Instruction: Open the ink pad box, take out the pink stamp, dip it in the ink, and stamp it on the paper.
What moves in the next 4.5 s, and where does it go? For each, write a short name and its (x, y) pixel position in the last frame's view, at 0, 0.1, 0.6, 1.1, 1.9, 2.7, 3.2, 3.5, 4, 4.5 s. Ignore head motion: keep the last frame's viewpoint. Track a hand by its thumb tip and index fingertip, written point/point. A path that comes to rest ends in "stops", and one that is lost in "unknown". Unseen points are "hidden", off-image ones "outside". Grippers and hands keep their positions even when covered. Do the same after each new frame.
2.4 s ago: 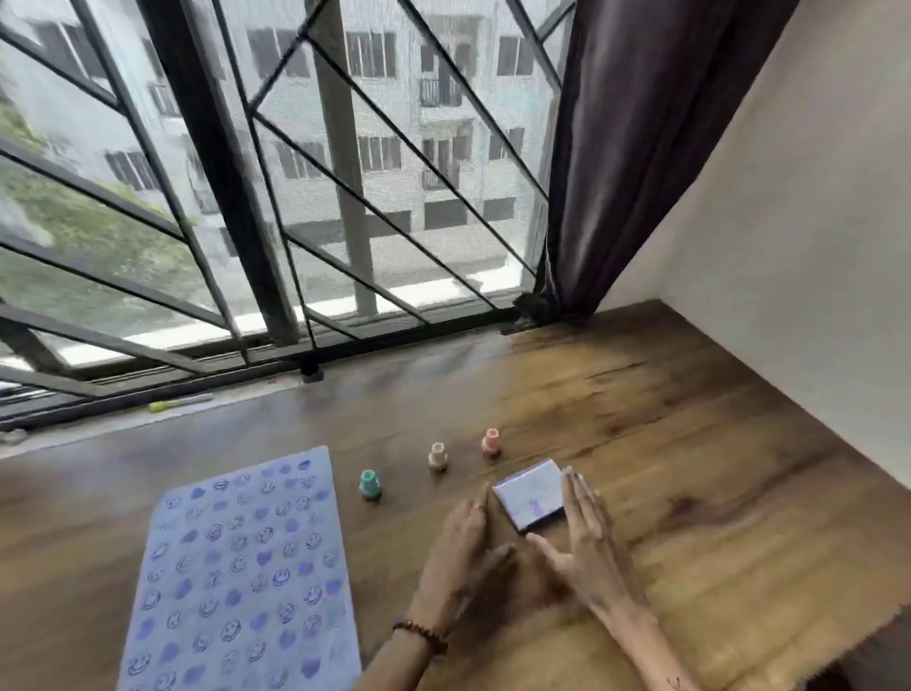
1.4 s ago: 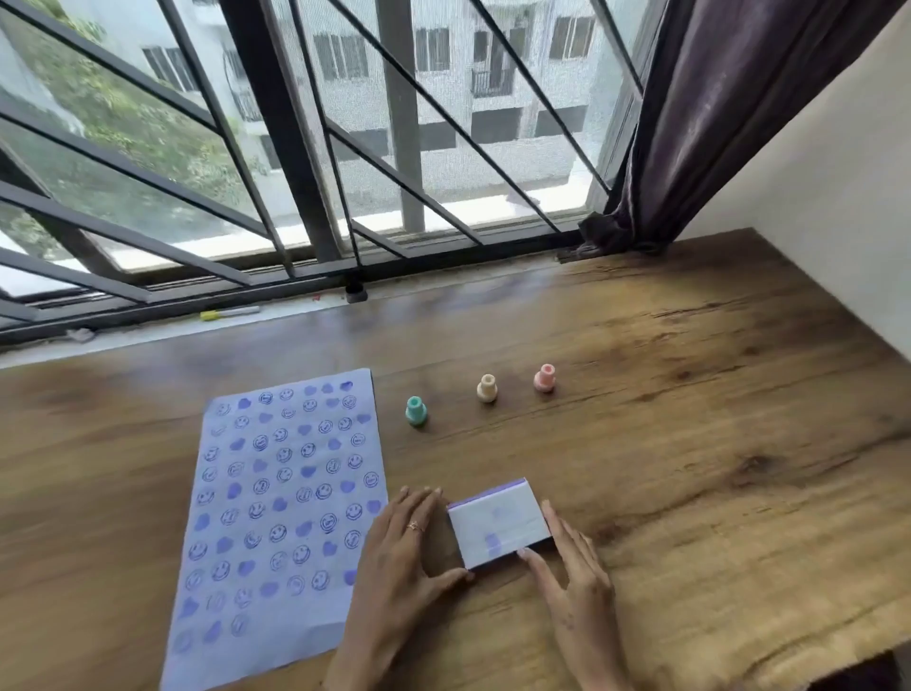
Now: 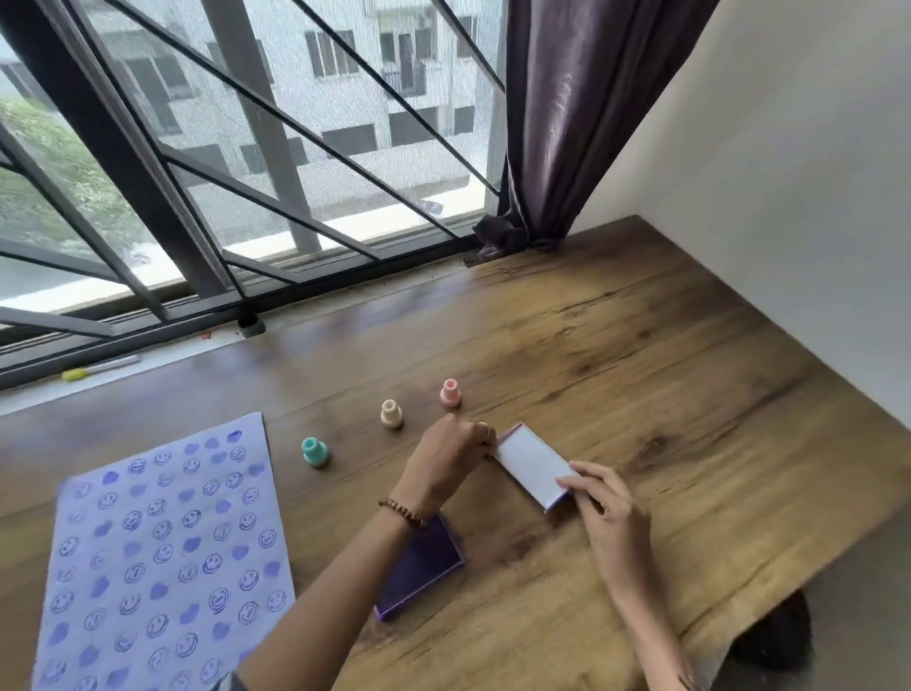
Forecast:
pink stamp: (450, 393) (450, 393) (450, 393) (451, 395) (377, 534) (421, 547) (375, 567) (374, 565) (347, 569) outside
stamp cap with yellow smiley: hidden hidden hidden hidden (364, 537) (337, 539) stops
left hand: (489, 449)/(490, 452) (486, 447)/(491, 450) (426, 412)/(427, 401) (437, 406)/(452, 394) (359, 543)/(369, 517) (367, 574)/(337, 511) (382, 602)/(357, 534) (383, 603)/(359, 535) (288, 673)/(245, 579) outside/(84, 661)
right hand: (575, 495)/(563, 482) (573, 501)/(559, 484) (483, 424)/(481, 402) (449, 401)/(450, 387) (369, 551)/(379, 519) (429, 544)/(418, 545) (383, 608)/(368, 584) (386, 609)/(373, 583) (342, 566)/(346, 569) outside

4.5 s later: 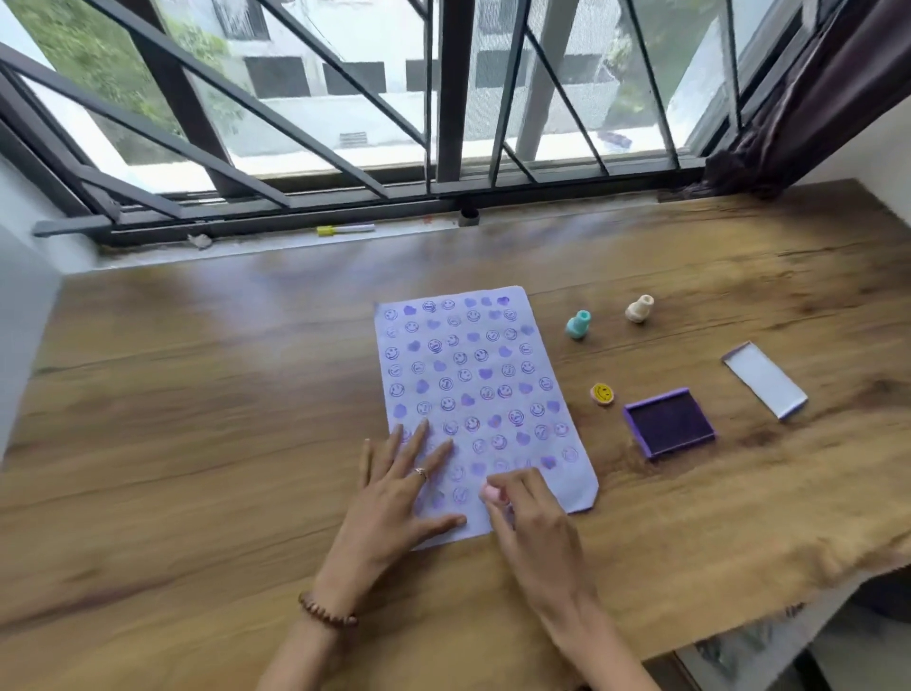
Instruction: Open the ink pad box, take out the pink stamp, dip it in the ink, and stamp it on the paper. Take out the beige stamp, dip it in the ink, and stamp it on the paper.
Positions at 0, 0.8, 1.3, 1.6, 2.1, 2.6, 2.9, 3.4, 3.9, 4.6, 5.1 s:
pink stamp: (492, 493) (484, 493) (650, 412) (687, 387) (666, 369) (686, 348) (689, 345) (698, 310) (698, 299) stops
beige stamp: (639, 308) (639, 308) (639, 308) (639, 308) (639, 308) (639, 308) (639, 308) (639, 308) (639, 308) (671, 331) (693, 367)
stamp cap with yellow smiley: (602, 393) (602, 393) (602, 393) (604, 392) (631, 372) (663, 353) (667, 351) hidden hidden hidden hidden
stamp cap with red heart: hidden hidden hidden hidden hidden hidden hidden hidden hidden (643, 336) (633, 371)
left hand: (466, 512)/(446, 429) (464, 514)/(444, 430) (520, 432)/(519, 402) (612, 392)/(613, 369) (644, 373)/(652, 373) (678, 362)/(667, 347) (692, 361)/(662, 343) (695, 345)/(699, 315) (664, 345)/(675, 340) (657, 329)/(657, 319) (659, 368)/(661, 359)
right hand: (486, 494)/(483, 489) (476, 479)/(477, 480) (651, 413)/(648, 407) (687, 388)/(690, 387) (658, 383)/(662, 360) (702, 331)/(682, 342) (693, 351)/(682, 343) (703, 305)/(699, 308) (699, 320)/(705, 312) (673, 325)/(670, 323) (707, 348)/(694, 376)

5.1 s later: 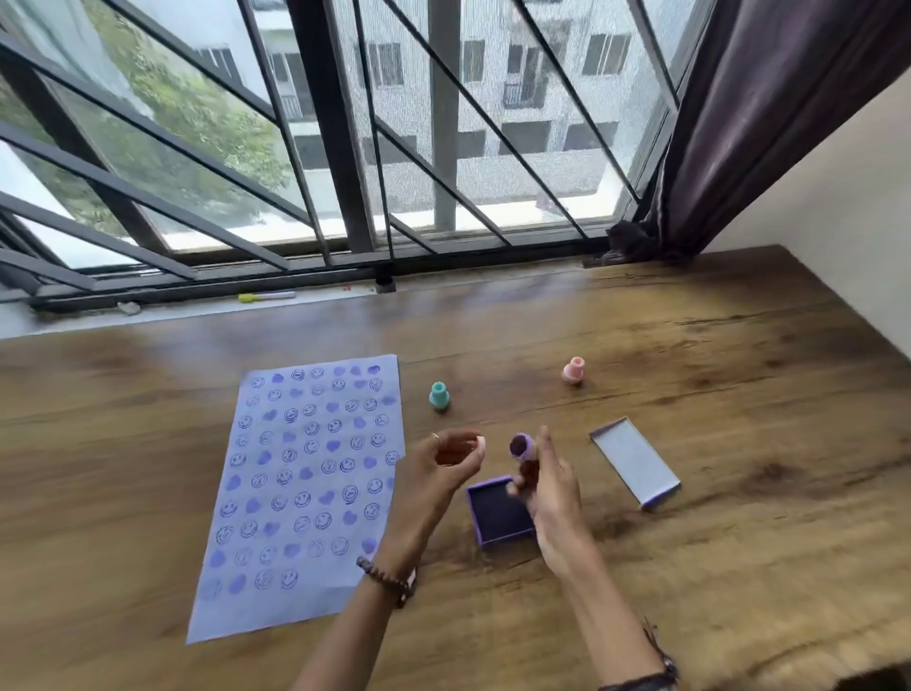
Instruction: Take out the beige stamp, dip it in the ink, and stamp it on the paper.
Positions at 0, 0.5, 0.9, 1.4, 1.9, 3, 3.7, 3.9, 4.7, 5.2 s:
beige stamp: (524, 447) (528, 489) (499, 498) (479, 496) (485, 496) (311, 573) (430, 509) (473, 485) (502, 470) (508, 429)
stamp cap with red heart: (480, 447) (449, 466) (449, 464) (449, 464) (449, 464) (449, 464) (449, 464) (451, 465) (484, 464) (494, 433)
left hand: (485, 447)/(486, 438) (469, 498)/(455, 442) (484, 540)/(468, 466) (484, 538)/(472, 471) (445, 549)/(429, 460) (274, 593)/(292, 524) (349, 523)/(360, 487) (436, 479)/(452, 450) (486, 467)/(495, 458) (501, 446)/(497, 429)
right hand: (538, 427)/(517, 458) (539, 479)/(530, 474) (494, 495)/(502, 492) (477, 478)/(482, 479) (476, 489)/(489, 494) (324, 555)/(327, 553) (436, 504)/(429, 505) (480, 481)/(473, 484) (498, 477)/(496, 455) (506, 429)/(502, 423)

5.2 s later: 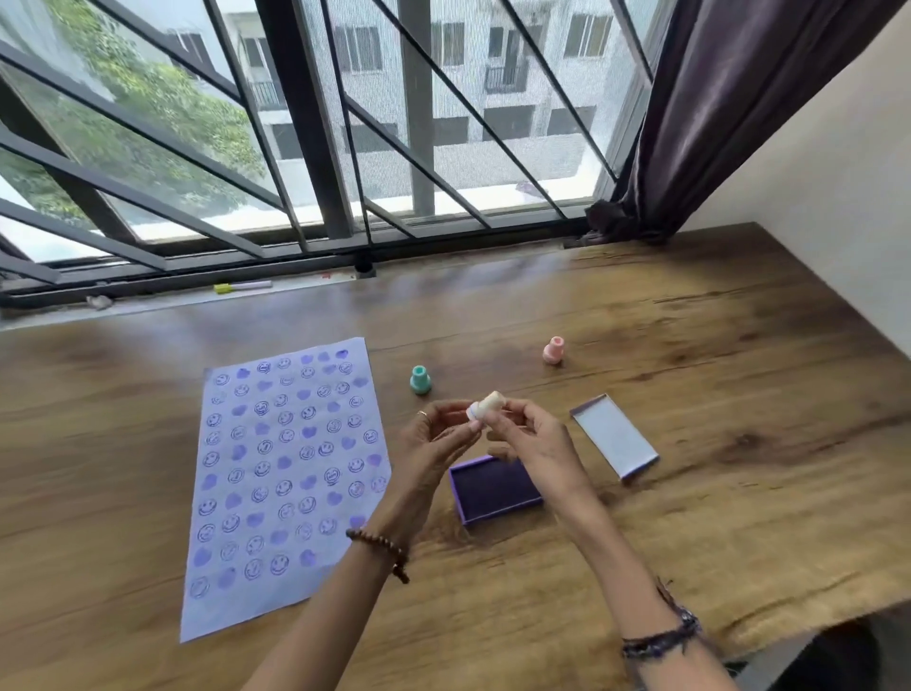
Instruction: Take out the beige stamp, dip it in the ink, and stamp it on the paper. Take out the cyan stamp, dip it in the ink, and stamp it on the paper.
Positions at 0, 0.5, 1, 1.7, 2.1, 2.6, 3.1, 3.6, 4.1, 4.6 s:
beige stamp: (487, 407) (497, 359) stops
cyan stamp: (420, 379) (420, 379) (420, 379) (446, 426) (479, 447) (496, 483) (475, 501) (471, 498) (363, 542) (327, 554)
cyan stamp cap with yellow sticker: hidden hidden hidden (437, 424) (427, 451) stops
left hand: (481, 425)/(476, 408) (497, 377)/(499, 365) (396, 405)/(400, 387) (433, 423)/(439, 409) (426, 462)/(439, 435) (471, 514)/(460, 447) (470, 515)/(459, 451) (470, 514)/(461, 451) (287, 596)/(284, 486) (296, 590)/(283, 500)
right hand: (484, 408)/(482, 403) (493, 367)/(498, 356) (454, 401)/(458, 386) (442, 431)/(438, 417) (492, 439)/(469, 444) (489, 485)/(491, 470) (471, 507)/(468, 493) (474, 493)/(470, 483) (354, 544)/(358, 524) (328, 547)/(332, 524)

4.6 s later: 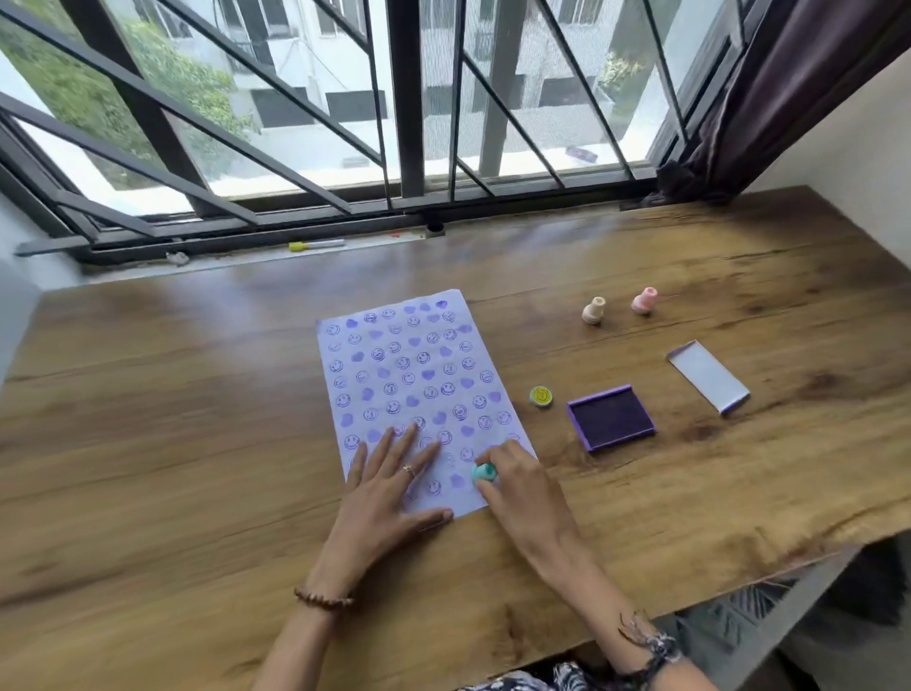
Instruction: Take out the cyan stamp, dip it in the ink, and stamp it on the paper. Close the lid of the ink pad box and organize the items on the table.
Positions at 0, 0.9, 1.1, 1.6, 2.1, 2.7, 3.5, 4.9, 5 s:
white ink pad lid: (707, 378) (707, 378) (707, 378) (707, 378) (707, 378) (707, 378) (707, 378) (630, 371) (626, 375)
cyan stamp: (484, 473) (601, 409) (612, 402) (596, 376) (589, 368) (550, 330) (532, 322) stops
cyan stamp cap with yellow sticker: (541, 396) (541, 396) (539, 394) (575, 379) (572, 372) hidden hidden hidden hidden
left hand: (450, 508)/(430, 430) (532, 408)/(538, 380) (546, 398)/(546, 384) (577, 385)/(587, 376) (590, 379)/(585, 365) (548, 346)/(540, 329) (632, 379)/(612, 349) (597, 370)/(590, 372) (594, 375)/(588, 373)
right hand: (481, 468)/(476, 450) (599, 407)/(589, 403) (608, 400)/(599, 396) (598, 386)/(601, 368) (587, 358)/(582, 364) (549, 344)/(555, 327) (629, 359)/(628, 350) (650, 390)/(664, 365) (637, 401)/(655, 365)

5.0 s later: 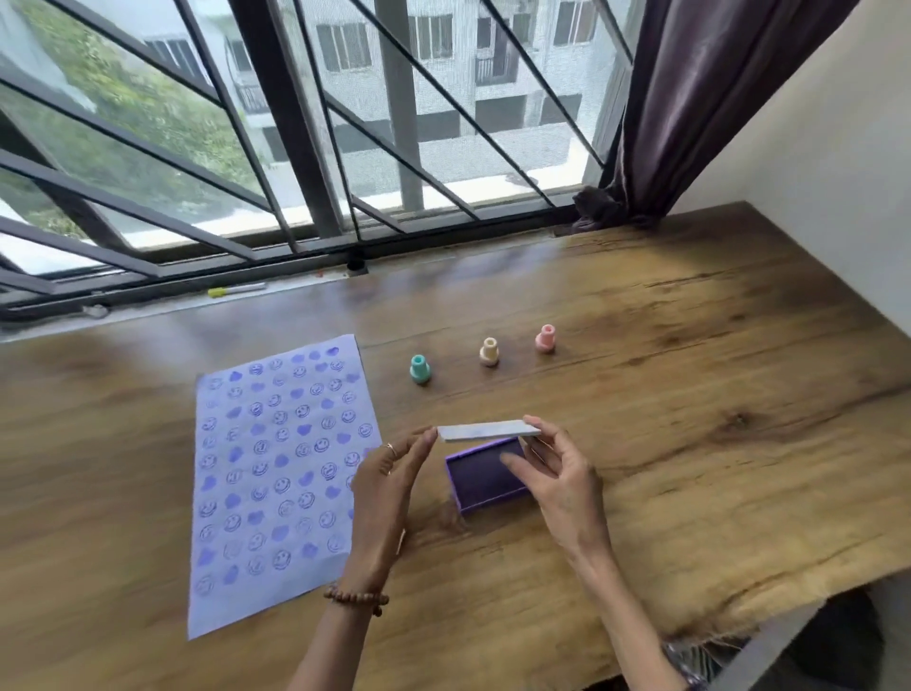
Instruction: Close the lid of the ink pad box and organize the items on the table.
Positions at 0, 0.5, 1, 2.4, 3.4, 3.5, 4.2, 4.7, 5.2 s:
purple ink pad: (490, 474) (490, 474) (490, 474) (490, 474) (523, 441) (547, 424) (595, 398) stops
white ink pad lid: (488, 430) (489, 485) (498, 503) (492, 470) (523, 438) (547, 421) (594, 393) stops
paper sheet with purple prints: (288, 469) (288, 469) (288, 469) (288, 469) (288, 469) (288, 469) (288, 469) (290, 460) (319, 447)
left hand: (436, 436)/(442, 430) (458, 520)/(448, 481) (475, 543)/(459, 490) (470, 506)/(454, 462) (502, 477)/(505, 460) (529, 460)/(528, 450) (541, 443)/(548, 421) (279, 558)/(281, 519) (298, 541)/(291, 503)
right hand: (499, 459)/(517, 419) (516, 509)/(523, 463) (525, 530)/(528, 481) (520, 492)/(526, 438) (538, 469)/(541, 445) (563, 451)/(564, 429) (570, 437)/(577, 423) (366, 537)/(379, 496) (388, 529)/(399, 490)

